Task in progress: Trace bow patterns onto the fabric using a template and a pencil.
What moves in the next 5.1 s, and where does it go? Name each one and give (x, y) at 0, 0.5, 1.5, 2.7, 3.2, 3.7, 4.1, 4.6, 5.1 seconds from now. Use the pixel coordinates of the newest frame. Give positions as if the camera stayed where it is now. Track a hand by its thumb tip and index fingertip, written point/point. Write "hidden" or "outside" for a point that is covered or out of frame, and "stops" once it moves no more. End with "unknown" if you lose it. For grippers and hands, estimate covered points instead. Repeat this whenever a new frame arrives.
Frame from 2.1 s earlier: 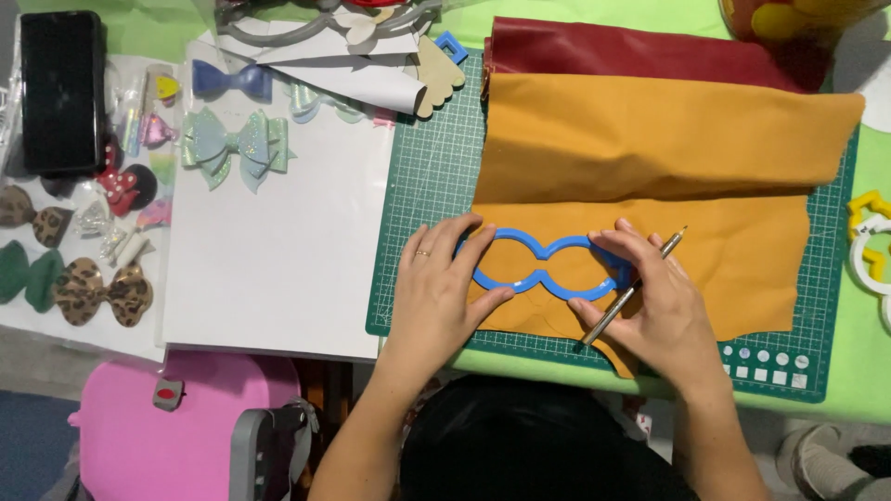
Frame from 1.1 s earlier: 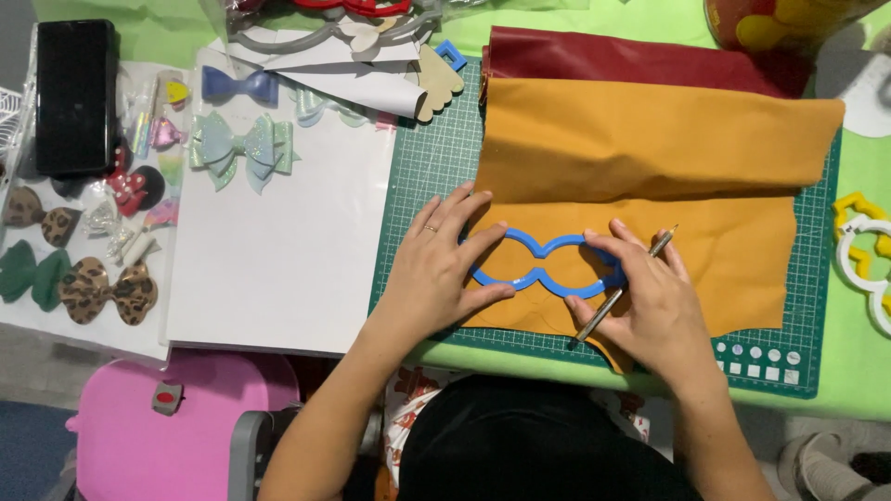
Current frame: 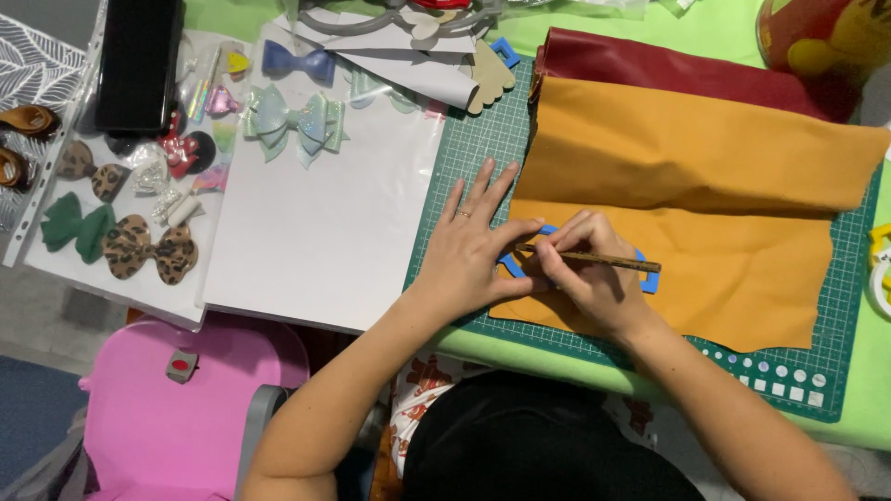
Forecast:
gold-brown pencil: (589, 257) (580, 269) (581, 258) (627, 212) (587, 231) (592, 229) (582, 245) (630, 270) (641, 259)
right hand: (533, 247)/(558, 250) (528, 253)/(549, 261) (528, 251)/(549, 253) (576, 234)/(597, 230) (538, 254)/(557, 247) (536, 234)/(560, 234) (528, 240)/(554, 242) (582, 246)/(604, 260) (587, 243)/(614, 256)

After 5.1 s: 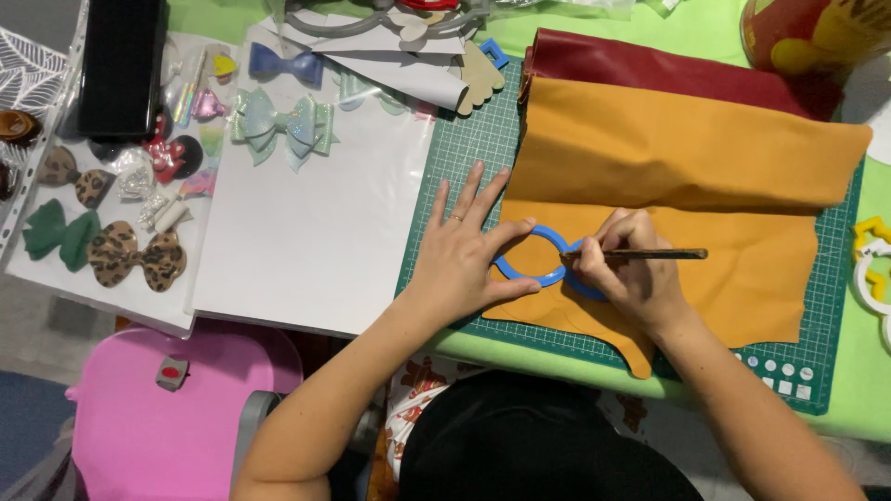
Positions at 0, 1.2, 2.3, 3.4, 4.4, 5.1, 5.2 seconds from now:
gold-brown pencil: (635, 253) (606, 248) (646, 261) (638, 268) (648, 269) (673, 243) (657, 269)
left hand: (541, 288)/(532, 227) (540, 291)/(531, 230) (543, 288)/(531, 225) (541, 288)/(531, 225) (586, 299)/(594, 237) stops
right hand: (581, 239)/(608, 251) (559, 233)/(582, 240) (592, 243)/(617, 256) (588, 252)/(612, 264) (590, 300)/(601, 242) (615, 254)/(636, 245) (599, 259)/(626, 257)

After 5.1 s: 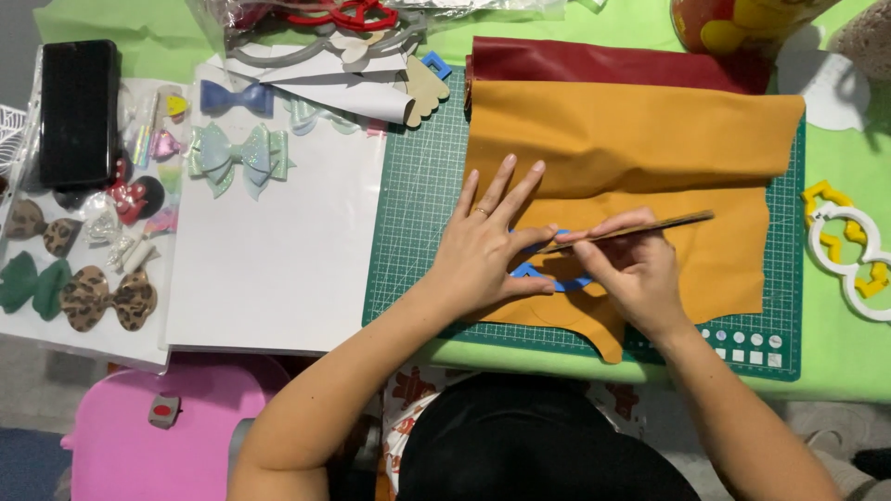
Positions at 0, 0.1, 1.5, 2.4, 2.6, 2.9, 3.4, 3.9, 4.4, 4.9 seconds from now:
gold-brown pencil: (625, 232) (615, 259) (657, 273) (657, 264) (665, 281) (671, 282) (648, 277) (654, 268) (643, 270) (601, 258)
right hand: (572, 249)/(592, 238) (560, 255)/(586, 250) (599, 253)/(624, 264) (599, 248)/(625, 257) (606, 258)/(628, 267) (621, 258)/(642, 272) (613, 257)/(632, 268) (612, 255)/(633, 265) (601, 262)/(621, 269) (552, 253)/(571, 258)

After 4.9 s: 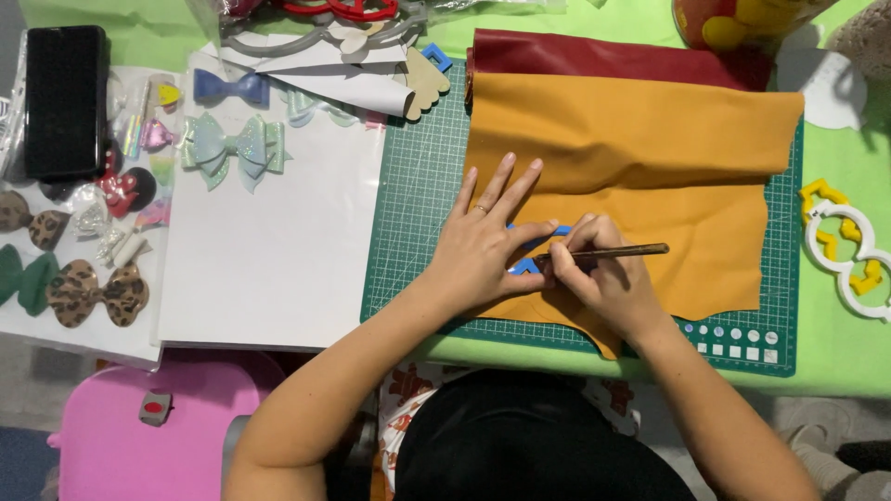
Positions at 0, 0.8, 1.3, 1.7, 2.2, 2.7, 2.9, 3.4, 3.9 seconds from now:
blue plastic bow template: (525, 259) (526, 253) (547, 243) (609, 222) (534, 251) (533, 269) (534, 259) (536, 260) (528, 257)
gold-brown pencil: (601, 252) (667, 253) (642, 250) (702, 257) (620, 259) (624, 265) (626, 262) (628, 263) (620, 260)
mustard yellow fabric sheet: (620, 195) (620, 195) (619, 203) (622, 224) stops
left hand: (551, 280)/(556, 227) (559, 318)/(552, 204) (535, 307)/(546, 299) (550, 350)/(541, 352) (548, 385)/(540, 351) (505, 302)/(508, 234) (508, 295)/(506, 222) (491, 312)/(484, 217) (491, 300)/(481, 216)
right hand: (552, 247)/(572, 252) (620, 244)/(613, 200) (578, 283)/(594, 217) (635, 275)/(663, 206) (563, 295)/(579, 227) (566, 312)/(574, 238) (573, 294)/(581, 231) (574, 293)/(582, 230) (565, 291)/(573, 227)

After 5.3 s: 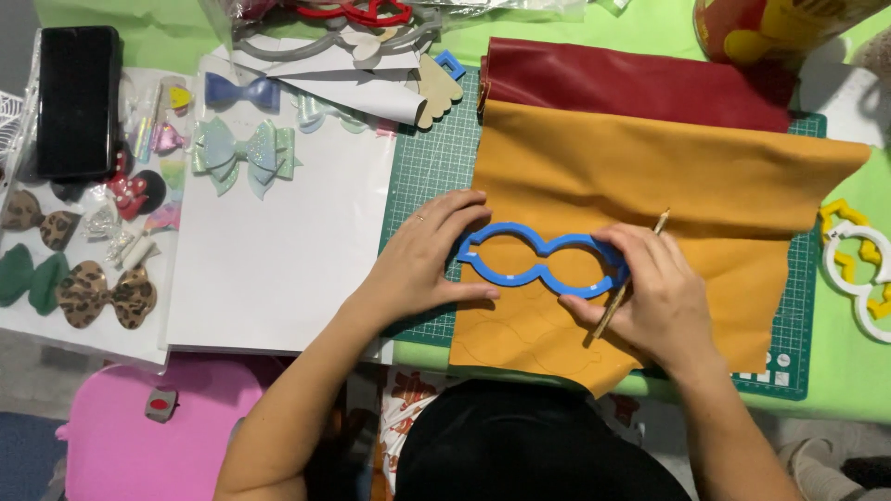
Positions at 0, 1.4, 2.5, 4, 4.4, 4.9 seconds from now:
blue plastic bow template: (542, 259) outside stops
gold-brown pencil: (628, 276) outside (827, 318) (869, 289) (654, 270) (662, 278)
mustard yellow fabric sheet: (633, 234) (633, 234) (644, 213) (654, 239) (653, 257) (671, 247)
white plastic bow template: (867, 283) (867, 283) (704, 301) (751, 245) (563, 279) (568, 277)
left hand: (499, 300)/(489, 215) (581, 217)/(587, 170) (638, 325)/(631, 249) (585, 375)/(575, 370) (586, 396)/(574, 394) (548, 317)/(522, 227)
right hand: (562, 297)/(598, 236) outside (712, 348)/(783, 277) (748, 292)/(823, 234) (571, 323)/(600, 249) (589, 312)/(617, 237)

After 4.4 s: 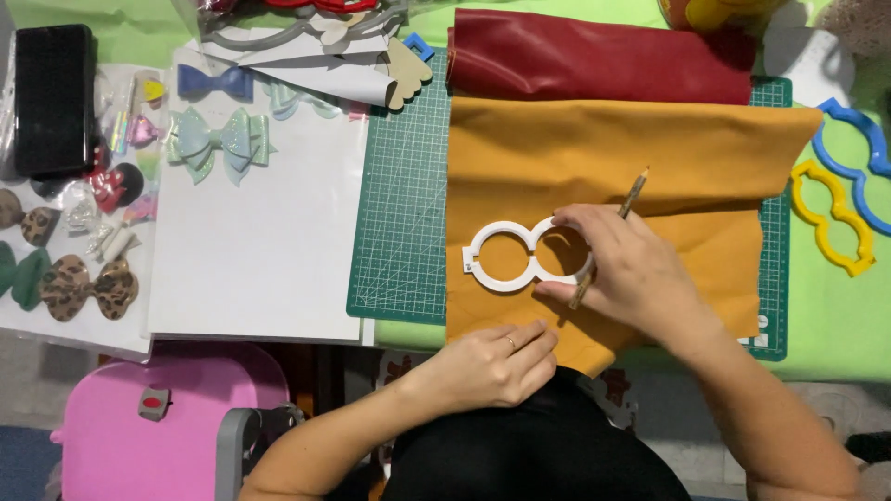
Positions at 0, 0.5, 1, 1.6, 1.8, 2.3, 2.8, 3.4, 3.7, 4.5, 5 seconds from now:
mustard yellow fabric sheet: (606, 223) (617, 208) stops
white plastic bow template: (532, 255) (534, 250) (530, 248) (527, 237) stops
left hand: (549, 358)/(540, 358) (514, 287)/(483, 202) (515, 311)/(480, 196) (521, 313)/(471, 191) (512, 303)/(461, 189) (513, 278)/(461, 183) (516, 282)/(468, 187) (518, 287)/(484, 201) (521, 284)/(484, 207) (515, 268)/(484, 204) (518, 272)/(488, 204)
right hand: (537, 292)/(559, 221) (555, 283)/(575, 208) (551, 288)/(573, 218) (548, 279)/(570, 211) (549, 277)/(570, 210) (547, 275)/(567, 210) (542, 273)/(565, 207) (547, 275)/(566, 208) stops

